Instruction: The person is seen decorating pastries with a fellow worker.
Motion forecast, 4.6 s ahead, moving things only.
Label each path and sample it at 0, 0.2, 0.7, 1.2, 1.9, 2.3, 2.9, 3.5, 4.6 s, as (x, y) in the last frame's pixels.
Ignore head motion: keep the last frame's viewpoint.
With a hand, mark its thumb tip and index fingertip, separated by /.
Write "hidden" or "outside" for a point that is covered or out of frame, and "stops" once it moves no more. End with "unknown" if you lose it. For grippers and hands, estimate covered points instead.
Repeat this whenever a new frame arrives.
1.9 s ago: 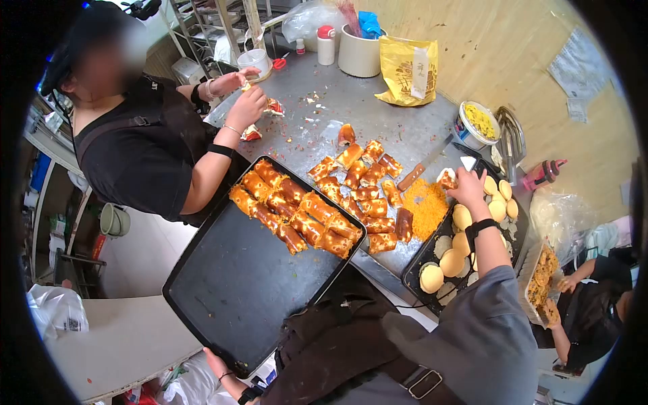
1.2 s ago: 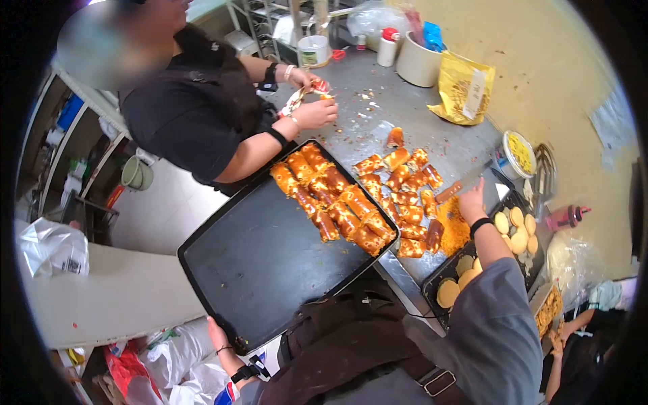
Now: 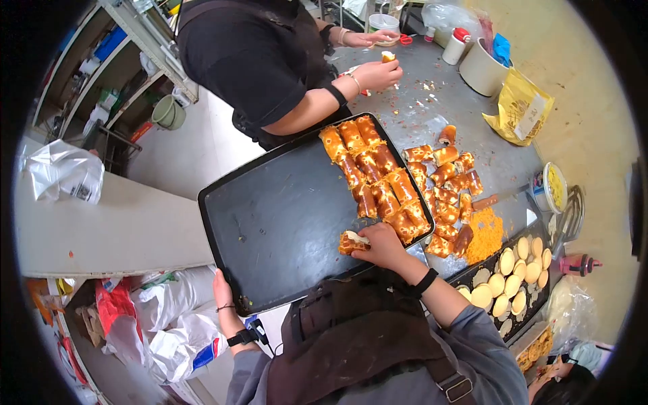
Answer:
large black baking tray: (312, 213) (310, 215) (309, 215) (311, 214) (313, 214) (314, 213) (310, 208) (302, 202) (304, 200)
brown mottled pastry roll: (353, 242) (350, 246) (353, 236) (354, 231) (370, 223) (379, 238) (373, 237) stops
left hand: (216, 268)/(225, 267) (216, 268)/(226, 269) (216, 268)/(228, 269) (217, 268)/(228, 270) (217, 268)/(228, 271) (216, 268)/(226, 267) (211, 259)/(219, 260) (206, 255)/(209, 256) (208, 251)/(215, 256)
right hand: (355, 254)/(362, 236) (351, 260)/(358, 244) (356, 247)/(361, 239) (362, 243)/(359, 227) (372, 231)/(384, 215) (398, 235)/(411, 221) (435, 224)/(435, 224) (429, 229)/(431, 229) (430, 238)/(432, 218)

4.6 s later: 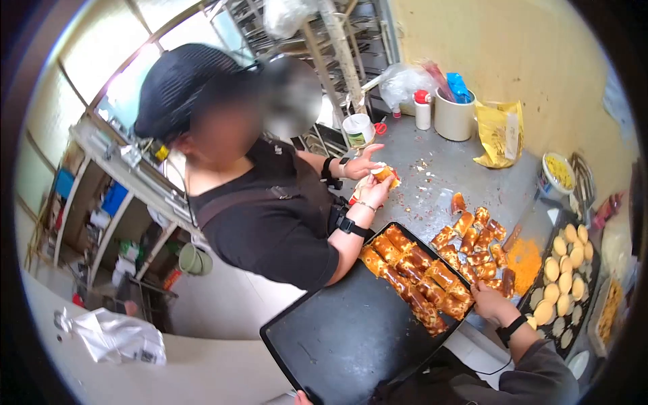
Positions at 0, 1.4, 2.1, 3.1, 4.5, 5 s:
brown mottled pastry roll: (386, 177) (433, 258) (524, 244) (543, 247) (534, 244) (464, 284)
left hand: (300, 390)/(306, 391) (298, 393)/(304, 391) (301, 395)/(306, 393) (298, 395)/(306, 391) (308, 402)/(311, 398) (304, 404)/(309, 403)
right hand: (480, 304)/(475, 287) (463, 283)/(463, 259) (531, 249)/(539, 239) (556, 251)/(560, 238) (538, 249)/(546, 236) (478, 292)/(479, 269)

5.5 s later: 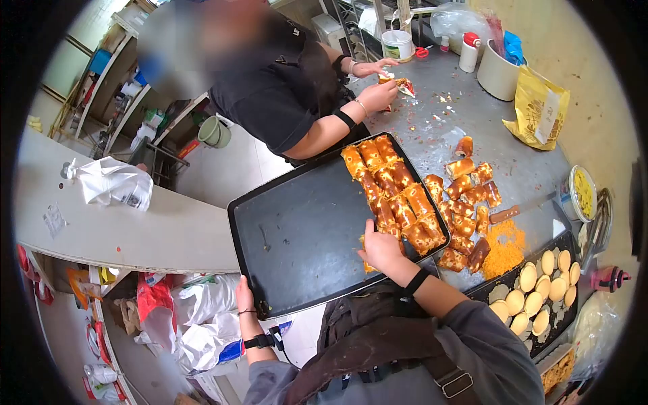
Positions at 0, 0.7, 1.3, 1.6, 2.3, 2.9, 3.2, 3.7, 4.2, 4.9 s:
large black baking tray: (334, 226) (332, 228) (339, 228) (341, 228) (342, 235) (343, 239) (343, 238) stops
brown mottled pastry roll: (391, 82) (391, 82) (391, 82) (391, 82) (391, 82) (449, 178) (490, 206) (522, 228) (518, 231) (523, 243)
left hand: (241, 274)/(252, 277) (247, 282)/(257, 284) (256, 283)/(264, 286) (258, 285)/(266, 288) (265, 292)/(269, 294) stops
right hand: (362, 252)/(372, 227) (419, 232)/(429, 219) (451, 235)/(462, 233) (455, 232)/(467, 232) (458, 226)/(461, 226) (447, 193)/(456, 170) (487, 219)/(494, 201) (517, 228)/(529, 225) (511, 229)/(523, 227) (516, 246)/(528, 240)

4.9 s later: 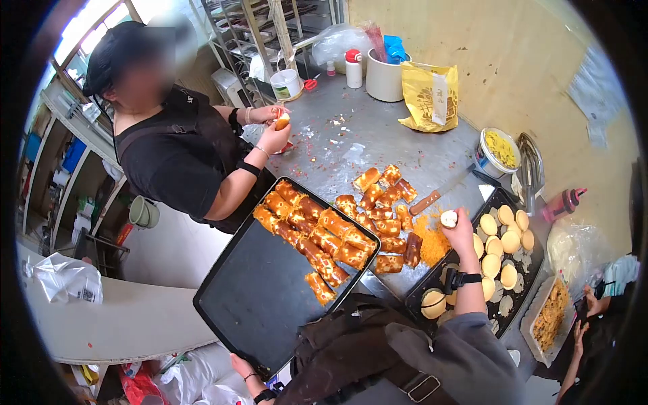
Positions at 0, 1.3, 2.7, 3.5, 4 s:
brown mottled pastry roll: (449, 221) (445, 221) (297, 265) stops
brown mottled pastry roll: (282, 122) (282, 122) (282, 122) (282, 122) (328, 190)
right hand: (443, 226)/(453, 216) (443, 229)/(456, 207) (295, 271)/(286, 245) (359, 220)/(361, 210) (326, 201)/(335, 181)

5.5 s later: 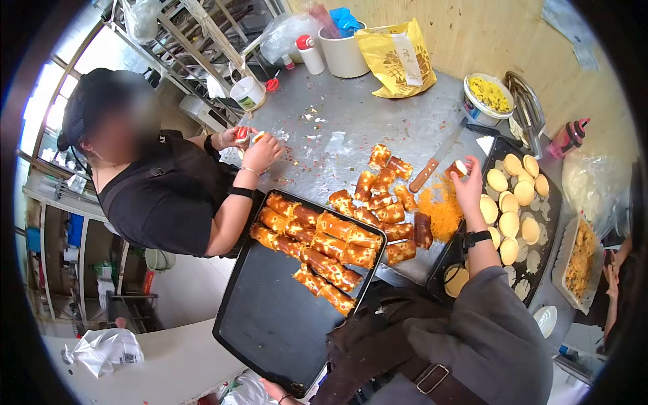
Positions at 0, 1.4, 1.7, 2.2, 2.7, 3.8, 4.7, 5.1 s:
large black baking tray: (296, 291) (297, 292) (298, 292) (300, 290) (298, 292) (275, 312) (280, 303) (289, 297)
brown mottled pastry roll: (458, 170) (458, 181) (462, 192) (454, 202) (441, 190) (246, 251) (256, 252) (256, 252)
right hand: (454, 173)/(468, 158) (460, 189)/(469, 172) (463, 200)/(463, 187) (454, 212)/(461, 198) (443, 200)/(449, 188) (246, 260)/(242, 245) (307, 281)/(311, 263) (371, 280)/(376, 266)

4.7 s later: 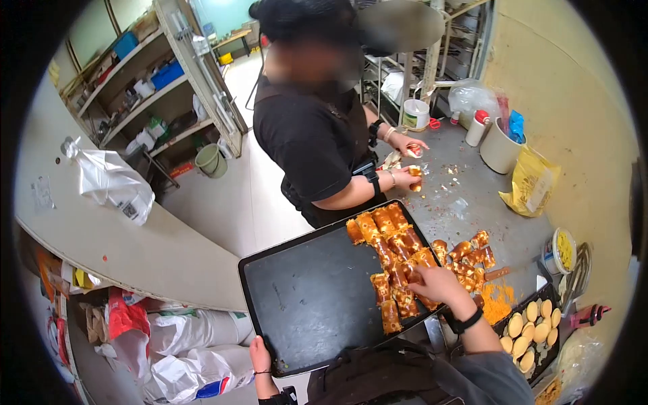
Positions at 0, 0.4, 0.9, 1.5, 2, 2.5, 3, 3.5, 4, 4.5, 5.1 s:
large black baking tray: (336, 289) (344, 289) (344, 286) (343, 285) (348, 287) (346, 287) (345, 291) (343, 292) (341, 291) (346, 296) (348, 297)
brown mottled pastry roll: (415, 178) (415, 178) (415, 178) (415, 178) (415, 178) (415, 178) (415, 178) (415, 178) (429, 256) (505, 279) (506, 302)
right hand: (412, 287)/(421, 277) (451, 316)/(456, 309) (451, 314)/(455, 305) (445, 311)/(448, 302) (444, 311)/(451, 306) (442, 313)/(447, 306) (457, 290)/(460, 285) (445, 271)/(460, 246) (446, 271)/(455, 255) (503, 288)/(512, 278) (502, 307)/(514, 300)

